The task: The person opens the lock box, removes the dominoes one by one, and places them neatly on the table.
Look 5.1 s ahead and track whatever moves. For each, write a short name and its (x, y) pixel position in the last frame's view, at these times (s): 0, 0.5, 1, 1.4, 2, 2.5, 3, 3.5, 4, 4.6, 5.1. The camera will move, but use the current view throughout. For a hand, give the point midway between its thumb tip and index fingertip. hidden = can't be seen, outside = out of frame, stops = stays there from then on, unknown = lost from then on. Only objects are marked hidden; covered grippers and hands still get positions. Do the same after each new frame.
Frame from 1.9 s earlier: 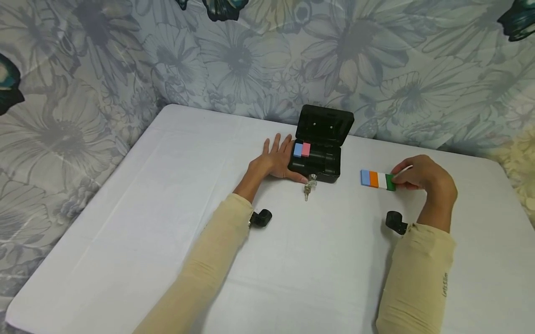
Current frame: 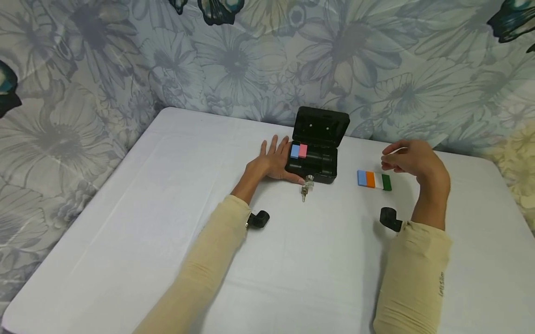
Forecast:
right hand: (392, 157) (385, 152) (375, 149) (369, 145) (354, 143) (339, 144) (324, 144) (319, 147) (315, 148) stops

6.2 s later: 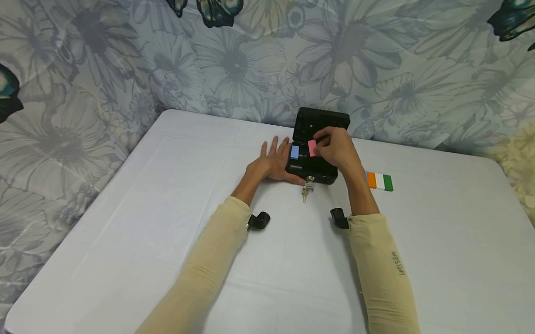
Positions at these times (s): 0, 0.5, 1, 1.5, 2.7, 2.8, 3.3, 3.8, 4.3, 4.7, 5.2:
pink domino: (313, 148) (316, 147) (319, 145) (327, 144) (350, 142) (352, 142) (366, 144) (383, 151) (389, 160) (397, 170) (398, 180)
right hand: (323, 143) (326, 143) (328, 142) (337, 139) (360, 138) (362, 137) (377, 141) (394, 149) (402, 156) (410, 168) (410, 178)

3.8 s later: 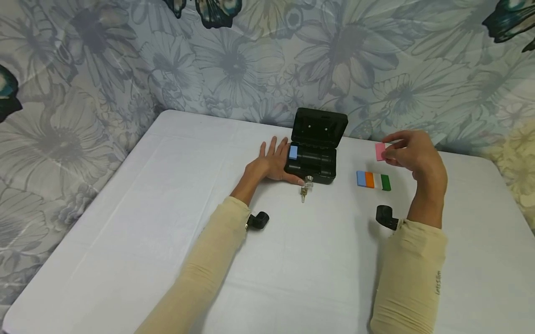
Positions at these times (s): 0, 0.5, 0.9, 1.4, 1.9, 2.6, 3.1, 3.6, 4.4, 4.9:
pink domino: (380, 151) (386, 160) (394, 170) (395, 179) (395, 182) stops
right hand: (392, 149) (399, 156) (407, 168) (408, 177) (407, 180) (406, 180) (406, 181) (407, 179) (389, 157) (366, 150)

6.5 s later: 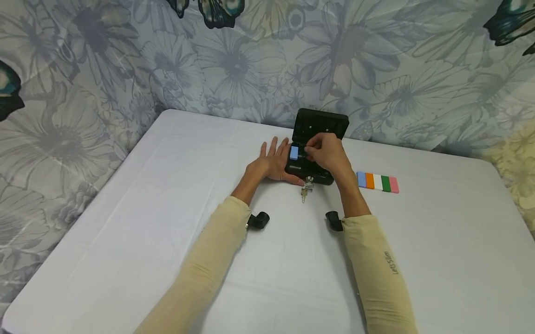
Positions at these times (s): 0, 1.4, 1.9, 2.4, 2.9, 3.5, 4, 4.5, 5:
light blue domino: (294, 152) (294, 153) (294, 152) (295, 151) (295, 149) (300, 146) (304, 145) (309, 145) (316, 144)
right hand: (314, 148) (304, 150) (303, 150) (302, 150) (304, 146) (310, 143) (313, 142) (317, 142) (324, 141)

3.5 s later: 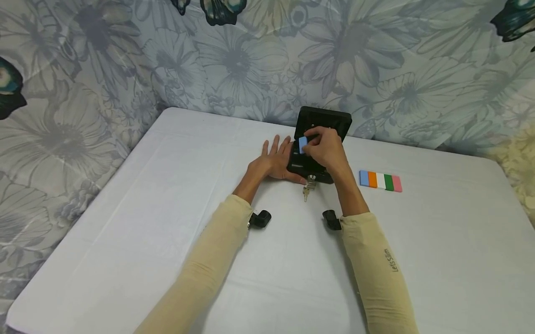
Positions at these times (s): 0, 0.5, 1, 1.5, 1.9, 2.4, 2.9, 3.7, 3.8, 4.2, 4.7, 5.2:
light blue domino: (303, 145) (306, 143) (311, 144) (318, 143) (322, 143) (329, 143) (337, 144) (354, 145) (357, 146) (365, 148) (381, 153) (392, 160)
right hand: (312, 141) (315, 140) (320, 141) (326, 140) (331, 140) (338, 139) (346, 140) (363, 142) (366, 143) (375, 145) (391, 149) (404, 156)

